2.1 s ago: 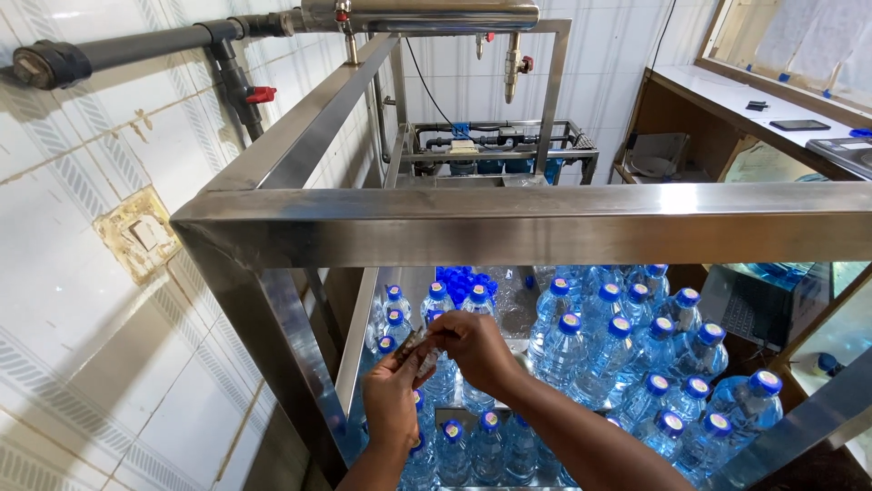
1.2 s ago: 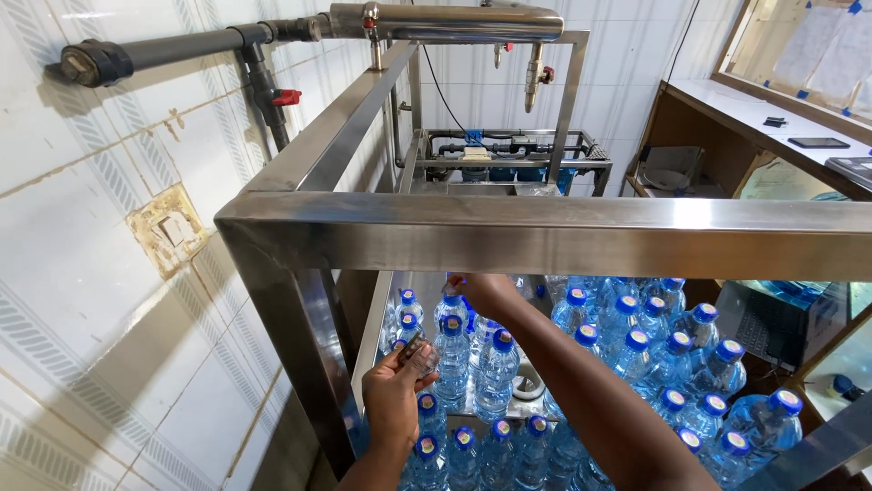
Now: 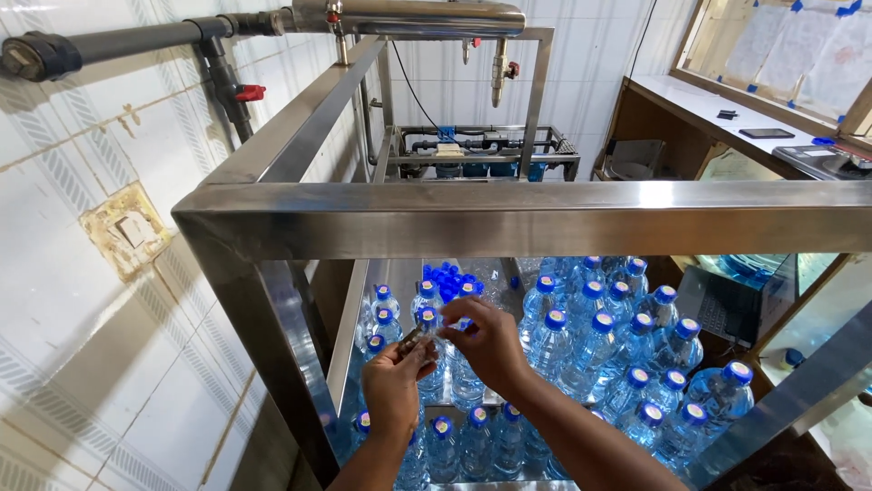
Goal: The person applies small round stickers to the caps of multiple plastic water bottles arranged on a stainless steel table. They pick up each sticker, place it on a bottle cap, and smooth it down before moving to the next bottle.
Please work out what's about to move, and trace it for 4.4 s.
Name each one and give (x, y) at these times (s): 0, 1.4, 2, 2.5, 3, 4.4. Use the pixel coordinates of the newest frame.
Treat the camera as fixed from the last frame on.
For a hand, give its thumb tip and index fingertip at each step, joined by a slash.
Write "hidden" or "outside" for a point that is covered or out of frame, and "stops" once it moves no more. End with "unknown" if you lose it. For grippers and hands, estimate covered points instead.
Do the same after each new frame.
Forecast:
small bunch of clear stickers: (413, 340) (424, 348) (433, 356) (424, 350) (441, 356) (484, 365)
left hand: (426, 343)/(429, 342) (437, 349)/(440, 343) (443, 360)/(445, 345) (440, 352)/(444, 348) (459, 361)/(457, 347) (502, 370)/(500, 362)
right hand: (440, 331)/(440, 313) (442, 360)/(445, 338) (465, 360)/(448, 357) (471, 319)/(477, 312) (466, 385)/(470, 344) (549, 306)/(550, 294)

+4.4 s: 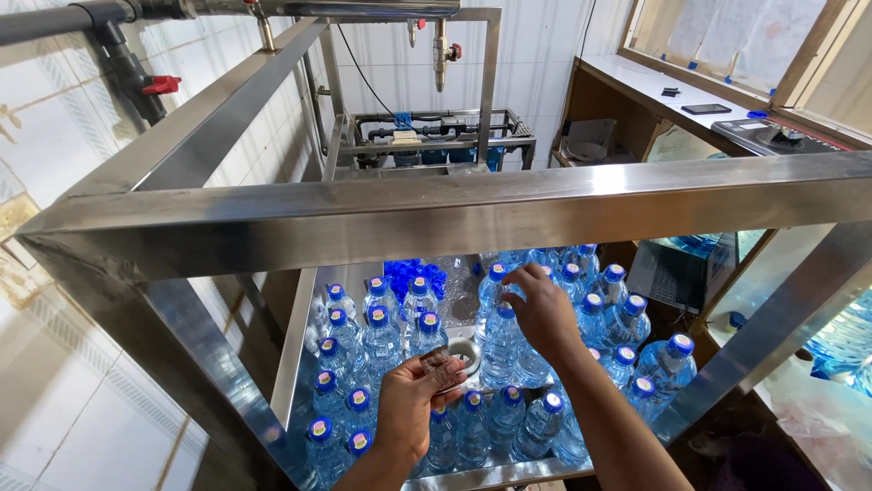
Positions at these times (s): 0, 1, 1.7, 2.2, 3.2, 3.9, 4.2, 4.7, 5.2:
small bunch of clear stickers: (439, 360) (489, 363) (531, 370) (505, 336) (502, 333) (485, 319) (481, 320) (490, 320) hidden
left hand: (456, 364)/(455, 356) (512, 374)/(505, 355) (536, 373)/(540, 350) (518, 337)/(522, 334) (513, 334)/(517, 331) (490, 323)/(501, 320) (489, 323)/(495, 317) (498, 325)/(491, 322) (498, 331)/(490, 309)
right hand: (503, 294)/(503, 282) (504, 383)/(510, 358) (567, 380)/(543, 370) (551, 299)/(548, 295) (526, 330)/(533, 328) (511, 300)/(515, 303) (507, 302)/(511, 304) (502, 321)/(499, 321) (534, 305)/(534, 299)

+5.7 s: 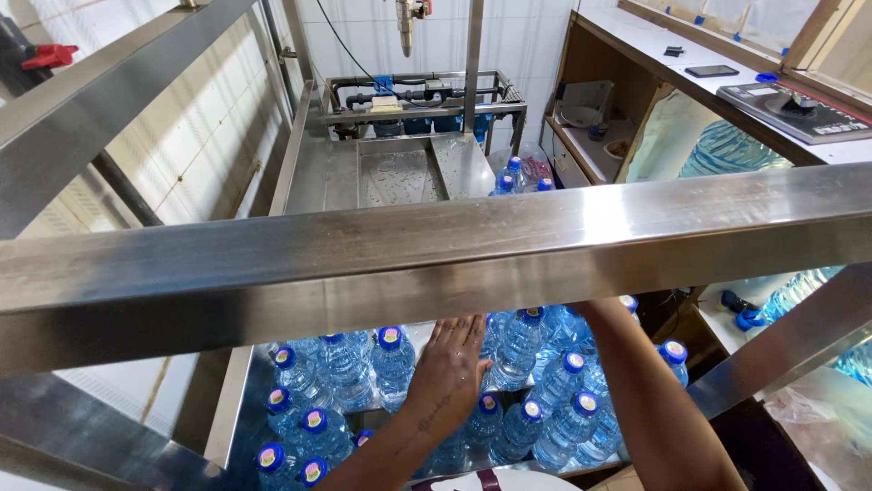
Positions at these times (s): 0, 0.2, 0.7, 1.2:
left hand: (491, 360)/(484, 317) (492, 364)/(484, 320) (502, 338)/(491, 328) (504, 309)/(496, 311)
right hand: (496, 308)/(501, 299) (486, 302)/(494, 292) (498, 316)/(511, 299) (529, 342)/(532, 303)

